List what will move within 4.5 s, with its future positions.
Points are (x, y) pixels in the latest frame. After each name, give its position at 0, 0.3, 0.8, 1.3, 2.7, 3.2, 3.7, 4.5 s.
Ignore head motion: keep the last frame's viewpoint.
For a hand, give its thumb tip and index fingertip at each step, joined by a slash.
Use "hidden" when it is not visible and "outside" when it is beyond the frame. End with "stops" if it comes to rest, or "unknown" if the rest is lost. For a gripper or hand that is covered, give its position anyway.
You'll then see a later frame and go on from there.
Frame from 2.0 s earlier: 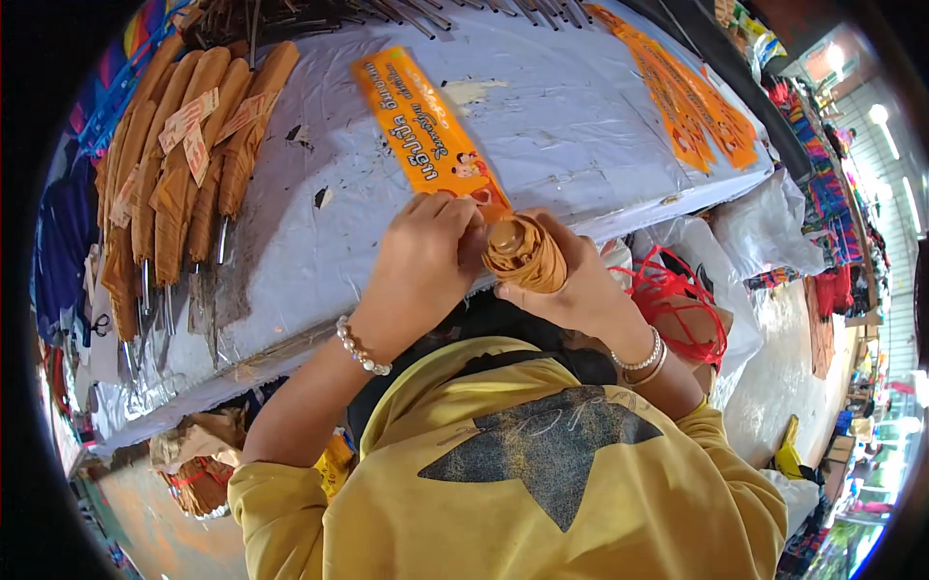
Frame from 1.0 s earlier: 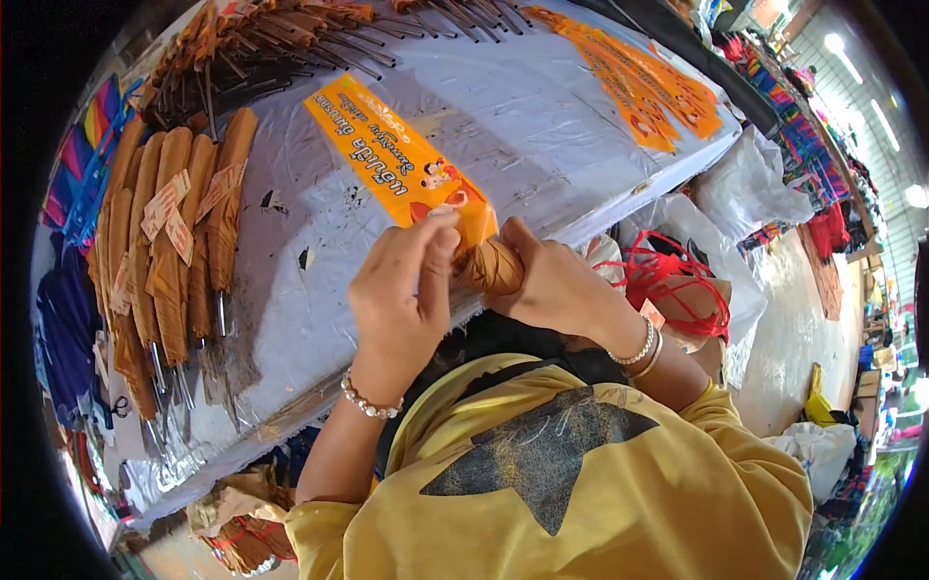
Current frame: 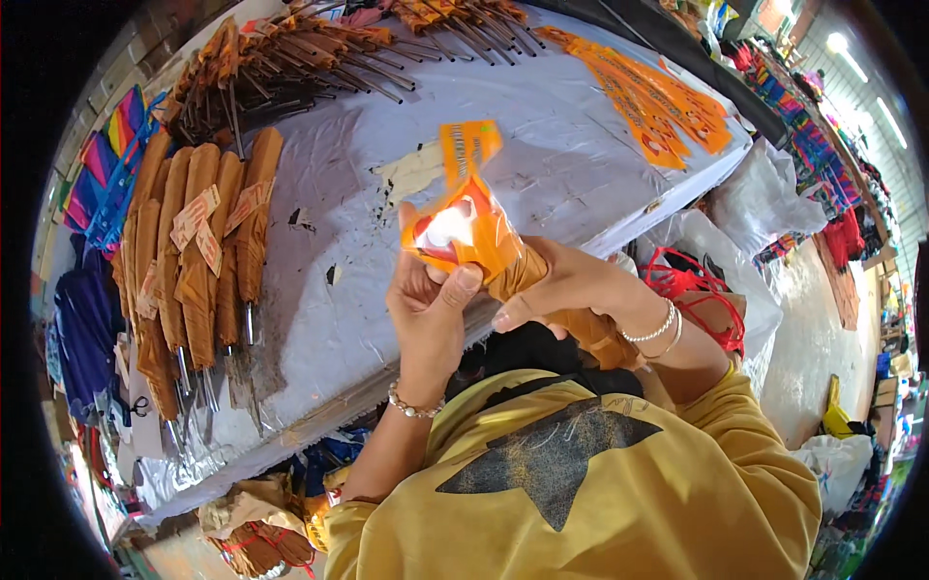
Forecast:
folded brown umbrella: (559, 297) (526, 252) (526, 261) (440, 291) (401, 270) (404, 264) (369, 279) (361, 290)
orange printed plastic sleeve: (462, 210) (454, 198) (369, 235) (269, 231) (231, 250) (239, 246) (230, 264) (237, 279)
left hand: (473, 266)/(412, 210) (493, 262)/(461, 222) (431, 244)/(418, 228) (312, 223)/(315, 204) (284, 228)/(287, 205) (306, 213)/(303, 207) (312, 235)/(300, 221) (300, 249)/(298, 241)
right hand: (502, 323)/(487, 275) (492, 263)/(503, 184) (452, 273)/(465, 157) (460, 303)/(435, 184) (559, 306)/(568, 281) (483, 303)/(433, 291) (434, 245)/(421, 229) (402, 304)/(392, 268)

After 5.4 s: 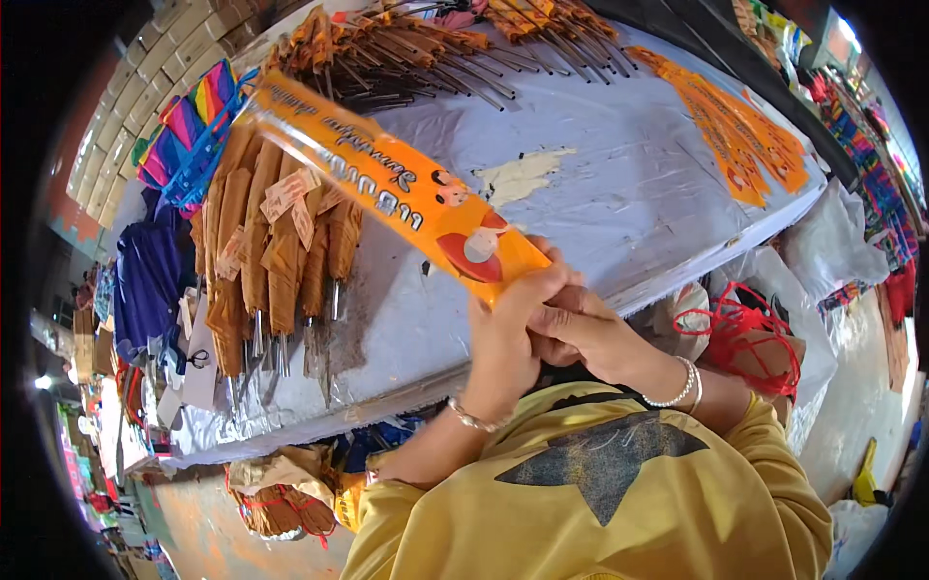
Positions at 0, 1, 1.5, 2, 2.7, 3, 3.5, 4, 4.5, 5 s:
folded brown umbrella: (472, 249) (413, 226) (368, 136) (432, 58) (452, 65) (441, 70) (385, 90) (515, 67) (570, 3) (539, 4)
orange printed plastic sleeve: (399, 196) (383, 214) (334, 122) (420, 42) (440, 49) (429, 54) (370, 78) (503, 55) outside (532, 0)
left hand: (525, 267)/(526, 236) (413, 189)/(430, 202) (346, 105)/(364, 114) (481, 102)/(445, 85) (489, 143)/(472, 108) (451, 133)/(463, 127) (419, 96)/(431, 101) (572, 135)/(585, 144) (621, 320)/(661, 270) (645, 319)/(670, 278)
right hand: (535, 325)/(518, 327) (524, 290)/(531, 224) (610, 346)/(593, 331) (542, 291)/(553, 277) (571, 296)/(572, 276) (582, 306)/(576, 282) (590, 327)/(585, 312) (631, 259)/(628, 253) (643, 60)/(652, 69) (593, 30)/(592, 23)

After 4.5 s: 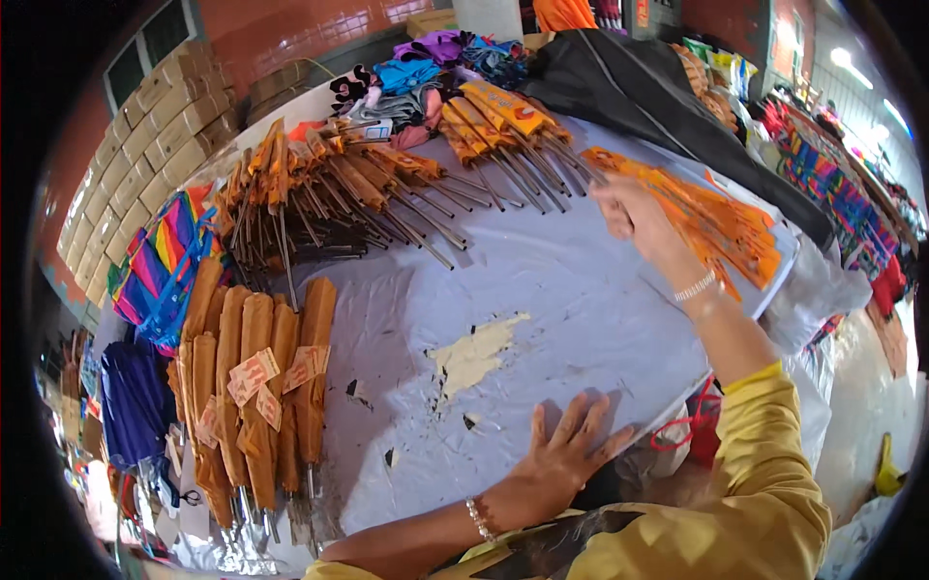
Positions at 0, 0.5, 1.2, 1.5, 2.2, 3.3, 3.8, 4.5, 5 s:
folded brown umbrella: (520, 116) (493, 109) (505, 115) stops
orange printed plastic sleeve: (509, 110) (486, 104) (498, 110) stops
folded brown umbrella: (312, 370) (312, 370) (312, 370) (312, 370) (376, 371) (543, 532) (671, 435) (734, 405) (658, 435)
orange printed plastic sleeve: hidden hidden hidden hidden hidden (753, 322) (753, 322) (671, 305) (505, 394)
left hand: (588, 475)/(625, 427) (612, 473)/(636, 431) (618, 474)/(639, 430) (594, 463)/(620, 425) (401, 474)/(403, 485) outside/(513, 565) (750, 400)/(757, 365) (661, 421)/(671, 370) (518, 496)/(505, 468)
right hand: (599, 191)/(609, 198) (548, 138)/(546, 129) (568, 155)/(561, 139) (481, 263)/(463, 248) (547, 402)/(532, 362) outside/(523, 549) (645, 477)/(667, 417) (710, 439)/(721, 406) (626, 488)/(633, 442)

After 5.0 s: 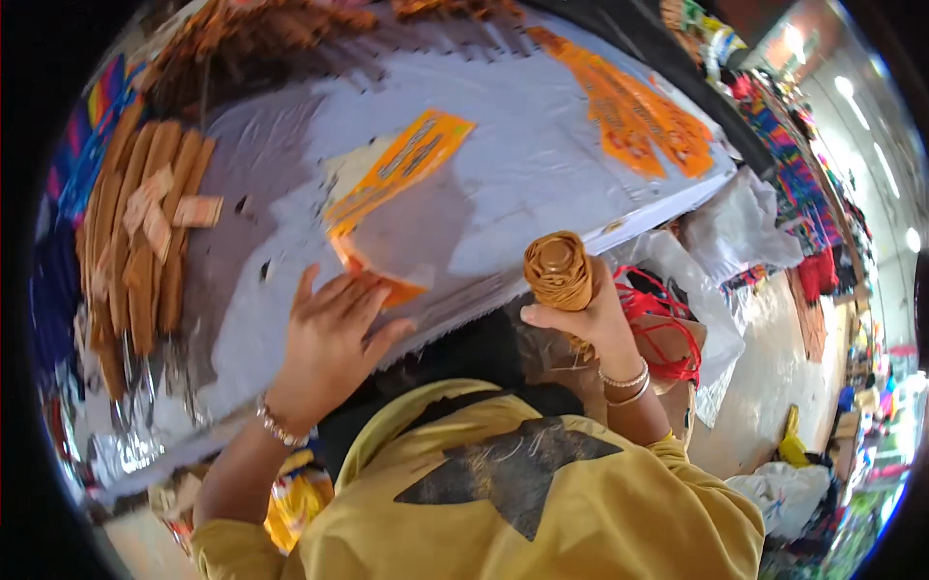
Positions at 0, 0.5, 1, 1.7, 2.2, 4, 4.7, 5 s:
folded brown umbrella: (560, 275) (519, 328) (542, 325) (526, 289) (519, 289) (534, 282) (569, 287) (606, 336)
orange printed plastic sleeve: (389, 188) (406, 199) (452, 175) (465, 171) (475, 168) (457, 94) (463, 152) (463, 152)
left hand: (398, 323)/(384, 286) (425, 297)/(426, 285) (477, 268)/(477, 254) (479, 264)/(489, 253) (484, 250)/(482, 246) (446, 170)/(442, 145) (625, 251)/(639, 208) (688, 339)/(711, 321)
right hand: (523, 323)/(532, 271) (491, 382)/(490, 324) (498, 373)/(497, 294) (506, 319)/(527, 266) (511, 325)/(537, 267) (517, 324)/(521, 268) (524, 355)/(514, 323) (526, 372)/(516, 343)

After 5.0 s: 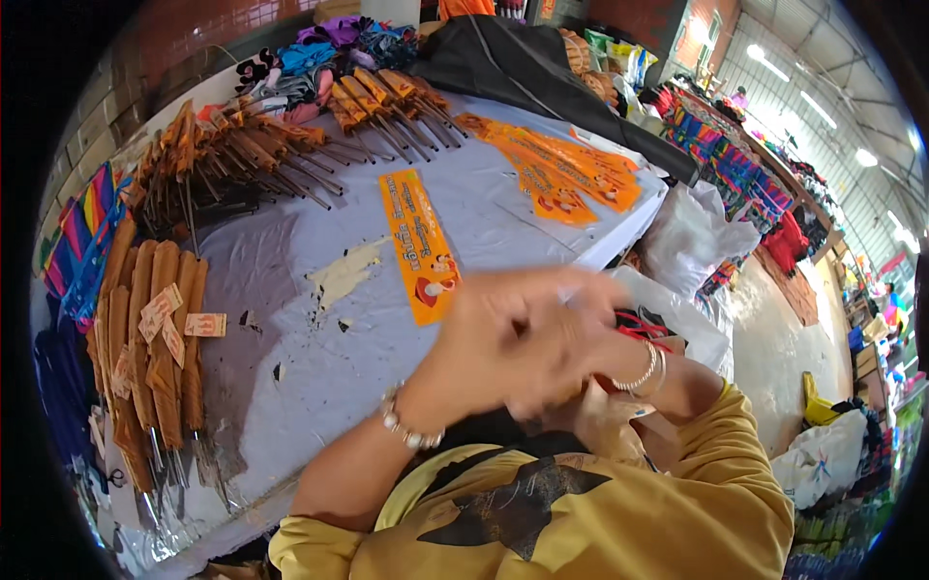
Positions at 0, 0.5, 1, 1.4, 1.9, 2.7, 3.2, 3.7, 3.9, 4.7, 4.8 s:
folded brown umbrella: (566, 362) (562, 304) (528, 351) (501, 375) (503, 366) (496, 351) (499, 358) (499, 347) stops
orange printed plastic sleeve: (420, 245) (420, 245) (432, 275) (399, 274) (398, 272) (431, 267) (436, 265) (431, 270) (432, 268) (436, 276) (437, 275)
left hand: (601, 334)/(622, 317) (459, 296)/(449, 266) (443, 363)/(451, 344) (452, 345)/(453, 337) (454, 337)/(452, 331) (471, 338)/(468, 333) (466, 343)/(471, 338) (468, 328)/(465, 326) (472, 326)/(468, 324) (453, 326)/(411, 278) (466, 324)/(404, 265)
right hand: (510, 410)/(496, 388) (518, 325)/(524, 292) (504, 386)/(504, 347) (485, 402)/(483, 351) (487, 387)/(481, 335) (483, 378)/(492, 335) (489, 393)/(497, 364) (494, 382)/(508, 362) (490, 379)/(507, 358) (485, 372)/(500, 346) (485, 370)/(499, 344)

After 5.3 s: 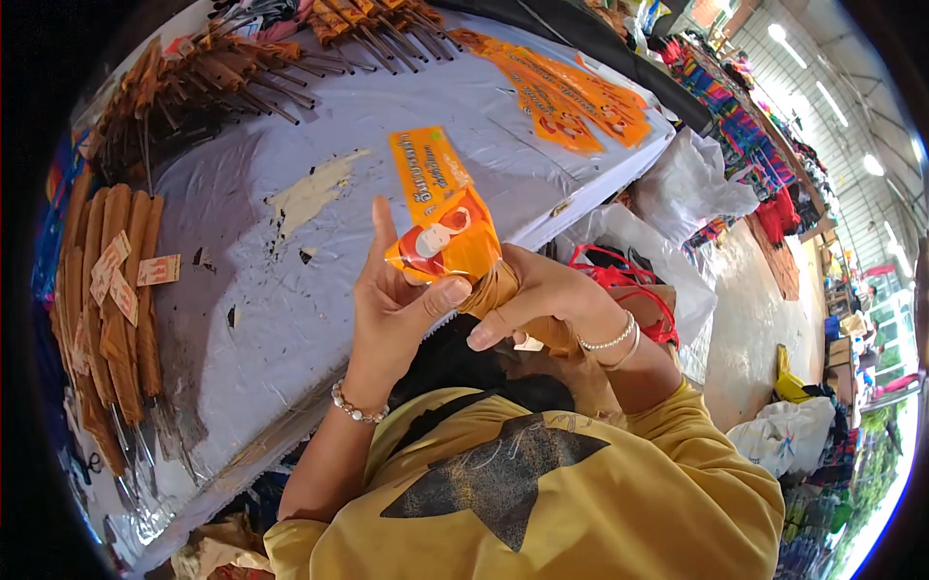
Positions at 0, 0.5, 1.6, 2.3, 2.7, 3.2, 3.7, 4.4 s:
folded brown umbrella: (508, 297) (478, 273) (479, 282) (455, 239) (419, 224) (424, 271) (385, 282) (314, 284)
orange printed plastic sleeve: (443, 210) (413, 213) (392, 205) (378, 201) (309, 223) (277, 250) (245, 261) (132, 280)
left hand: (460, 278)/(385, 205) (428, 267)/(413, 229) (419, 280)/(418, 226) (447, 265)/(414, 232) (412, 255)/(371, 204) (407, 280)/(366, 215) (348, 256)/(334, 216) (181, 272)/(207, 222)
right hand: (479, 340)/(451, 284) (451, 304)/(436, 212) (458, 323)/(418, 271) (413, 266)/(410, 154) (395, 260)/(391, 124) (374, 323)/(331, 158) (355, 322)/(303, 168) (449, 296)/(412, 294)

